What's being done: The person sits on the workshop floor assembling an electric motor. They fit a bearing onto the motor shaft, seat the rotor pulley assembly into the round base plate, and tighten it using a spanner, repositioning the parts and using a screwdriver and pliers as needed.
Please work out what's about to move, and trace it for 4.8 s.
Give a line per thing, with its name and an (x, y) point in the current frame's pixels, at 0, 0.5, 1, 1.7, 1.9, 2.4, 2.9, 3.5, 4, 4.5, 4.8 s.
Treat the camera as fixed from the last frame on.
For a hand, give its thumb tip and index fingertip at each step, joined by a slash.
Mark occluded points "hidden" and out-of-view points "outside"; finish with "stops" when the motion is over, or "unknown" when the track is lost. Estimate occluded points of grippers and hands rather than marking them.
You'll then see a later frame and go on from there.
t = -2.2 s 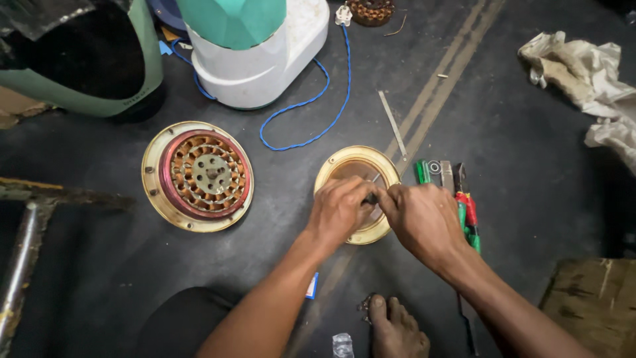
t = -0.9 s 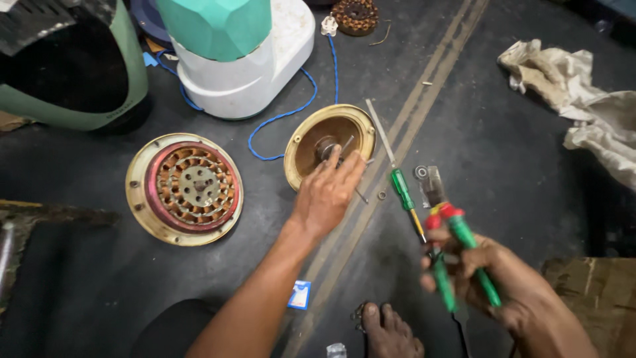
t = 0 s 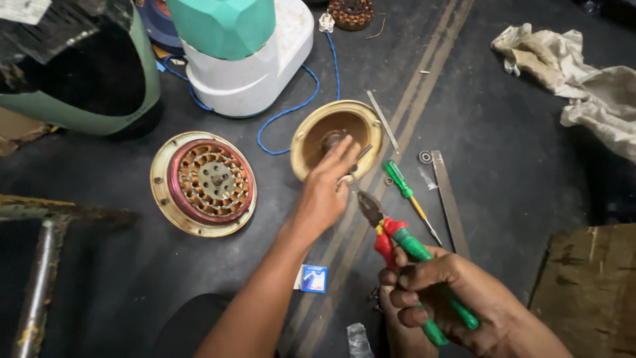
cream round motor cover plate: (336, 143) (380, 155) (347, 126) (362, 129) (376, 135) (357, 132) (344, 156) (345, 192) (348, 195) (351, 198) (353, 195)
steel bearing puller with cross handles: (341, 151) (374, 169) (351, 137) (363, 137) (376, 141) (357, 138) (342, 160) (349, 189) (352, 190) (358, 190) (359, 186)
pliers with green and red handles: (396, 244) (397, 250) (401, 218) (415, 215) (424, 220) (415, 218) (459, 227) (473, 242) stops
left hand: (346, 181)/(357, 145) (390, 182)/(380, 189) (367, 136)/(370, 150) (377, 132)/(380, 141) (394, 136)/(397, 143) (374, 130)/(379, 140) (361, 165)/(348, 179) (327, 179)/(319, 179) (336, 218)/(316, 149) (343, 209)/(313, 158) (342, 205)/(311, 158)
right hand: (407, 285)/(400, 261) (388, 293)/(394, 284) (401, 259)/(399, 250) (410, 249)/(408, 239) (419, 262)/(414, 253) (400, 251)/(400, 240) (434, 249)/(436, 241) (350, 215)/(354, 182) (376, 190)/(342, 185) (380, 198)/(374, 182) (353, 195)/(359, 177)

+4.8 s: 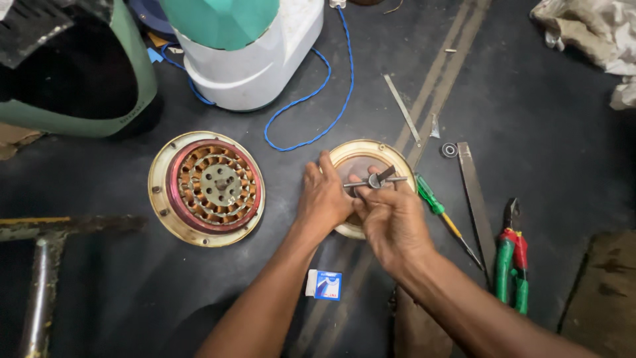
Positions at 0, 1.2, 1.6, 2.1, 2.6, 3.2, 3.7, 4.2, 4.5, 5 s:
cream round motor cover plate: (368, 188) (379, 186) (378, 186) (378, 185) (381, 187) (385, 189) (385, 187) (386, 186) (384, 185) (383, 181)
steel bearing puller with cross handles: (375, 182) (384, 178) (388, 183) (387, 180) (388, 185) (390, 185) (387, 189) (393, 183) (390, 179) (386, 173)
short dark tapered metal strip: (387, 173) (397, 166) (406, 171) (408, 172) (405, 177) (402, 183) (410, 178) (417, 174) (414, 166) (398, 162)
left hand: (356, 199)/(322, 149) (367, 204)/(326, 158) (372, 201)/(333, 156) (376, 195)/(331, 166) (370, 210)/(335, 167) (363, 197)/(334, 173) (378, 203)/(344, 162) (379, 200)/(338, 171) (382, 203)/(336, 171) (370, 188)/(335, 169)
right hand: (369, 192)/(375, 171) (362, 171)/(382, 161) (397, 198)/(367, 188) (397, 182)/(399, 172) (401, 197)/(368, 198) (390, 193)/(397, 170) (417, 193)/(370, 191) (409, 185)/(452, 136) (381, 177)/(384, 167) (398, 179)/(405, 113)

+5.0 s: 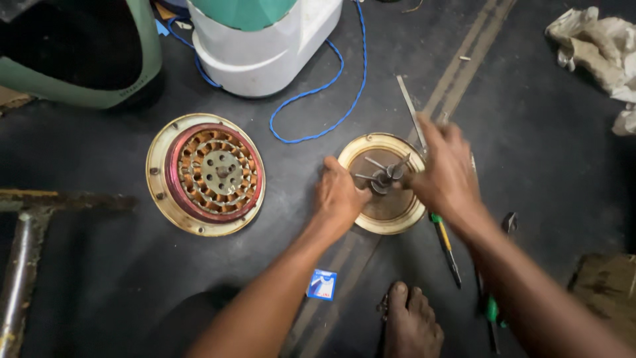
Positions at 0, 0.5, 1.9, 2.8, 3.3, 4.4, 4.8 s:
cream round motor cover plate: (383, 183) (378, 177) (371, 163) (374, 166) stops
steel bearing puller with cross handles: (389, 175) (385, 171) (385, 159) (384, 157) (382, 164) stops
short dark tapered metal strip: (401, 165) hidden (402, 152) (404, 143) (395, 159) (401, 155) (402, 154)
left hand: (370, 189)/(336, 166) (369, 177)/(331, 165) (372, 177)/(323, 155) (364, 183)/(346, 133) (361, 184)/(355, 176) (369, 185)/(356, 179) (371, 186)/(358, 183)
right hand: (399, 183)/(414, 116) (377, 173)/(378, 146) (379, 171)/(368, 134) (387, 167)/(394, 138) (405, 172)/(422, 126) (400, 164)/(381, 149) (409, 175)/(432, 137)

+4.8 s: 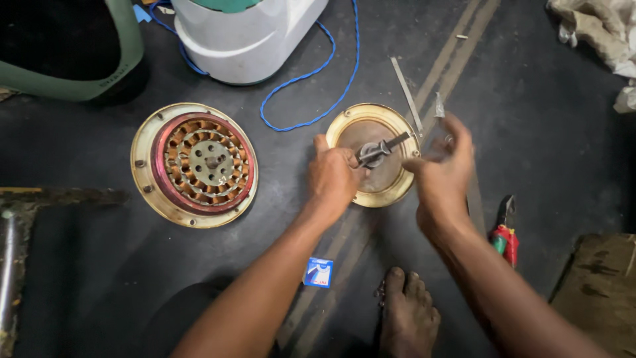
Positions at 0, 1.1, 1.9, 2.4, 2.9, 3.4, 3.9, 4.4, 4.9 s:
cream round motor cover plate: (372, 154) (371, 155) (377, 161) (378, 161) stops
steel bearing puller with cross handles: (380, 150) (383, 149) (387, 162) (391, 162) (391, 160) (391, 159) (387, 158) (393, 158) (393, 157)
short dark tapered metal strip: (399, 139) (405, 144) (416, 158) (415, 160) (416, 148) (416, 148) (408, 143) (418, 153) (419, 146)
left hand: (367, 173)/(354, 170) (360, 174)/(349, 151) (349, 170)/(348, 153) (357, 166)/(351, 139) (378, 180)/(366, 146) (359, 176)/(359, 165) (372, 183)/(364, 167) (367, 174)/(364, 166) (366, 173)/(362, 166)
right hand: (405, 160)/(428, 120) (398, 166)/(373, 143) (385, 164)/(385, 153) (400, 176)/(384, 161) (385, 158)/(389, 144) (387, 161)/(389, 145) (396, 163)/(389, 139) (396, 173)/(398, 137) (406, 175)/(413, 131)

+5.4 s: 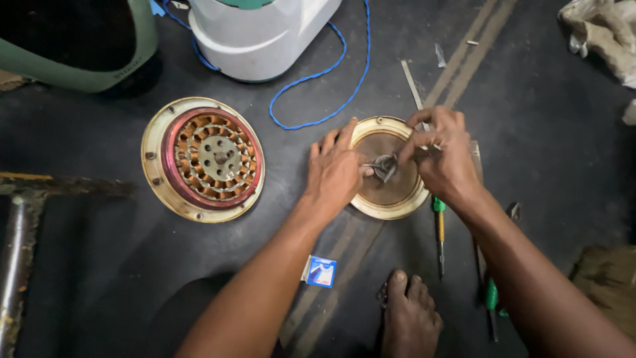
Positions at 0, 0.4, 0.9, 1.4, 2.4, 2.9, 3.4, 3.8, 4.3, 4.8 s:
steel bearing puller with cross handles: (396, 161) (402, 159) (404, 164) (416, 152) (340, 139) (345, 149) (346, 145) (347, 151) (367, 164) (404, 162)
long thin metal strip: (413, 91) (413, 91) (413, 91) (413, 91) (413, 91) (413, 91) (418, 90) (497, 146) stops
short dark tapered metal strip: (430, 155) (433, 159) (437, 165) (483, 153) (481, 181) (496, 176) (496, 176) (495, 176) (501, 166) (466, 217)
left hand: (370, 174)/(367, 163) (373, 175)/(375, 166) (376, 166)/(375, 158) (395, 146)/(402, 144) (323, 124)/(329, 118) (322, 130)/(335, 130) (324, 130)/(334, 126) (325, 134)/(335, 130) (347, 149)/(362, 140) (378, 158)/(390, 151)
right hand: (416, 156)/(400, 147) (390, 169)/(394, 154) (418, 164)/(392, 154) (440, 148)/(421, 133) (489, 198)/(488, 190) (431, 131)/(431, 124) (422, 122)/(427, 121) (494, 183)/(509, 183) (495, 180)/(501, 182) (454, 196)/(448, 161)

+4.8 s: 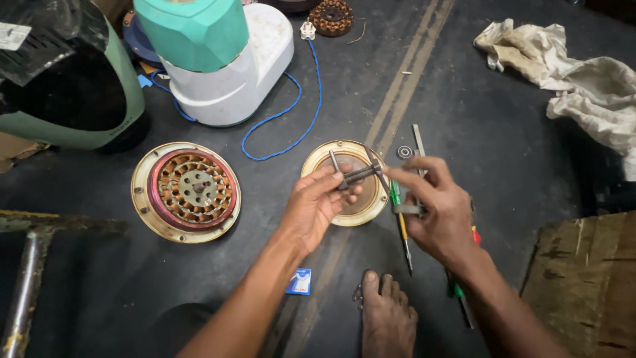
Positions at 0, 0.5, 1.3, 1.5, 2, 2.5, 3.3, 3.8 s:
steel bearing puller with cross handles: (360, 175) (357, 187) (362, 175) (360, 147) (364, 175) (370, 190) (362, 173) (364, 175)
short dark tapered metal strip: (407, 209) (403, 203) (395, 193) (402, 151) (388, 174) hidden hidden hidden
left hand: (338, 175)/(349, 168) (342, 178)/(354, 170) (340, 161)/(353, 163) (345, 147)/(355, 140) (353, 172)/(363, 162) (353, 178)/(365, 173) (347, 165)/(357, 159) (349, 166)/(358, 161)
right hand: (407, 198)/(392, 167) (387, 180)/(386, 171) (400, 180)/(374, 155) (378, 149)/(376, 150) (373, 173)/(376, 172) (373, 204)/(380, 183) (391, 171)/(383, 178) (382, 176)/(377, 175)

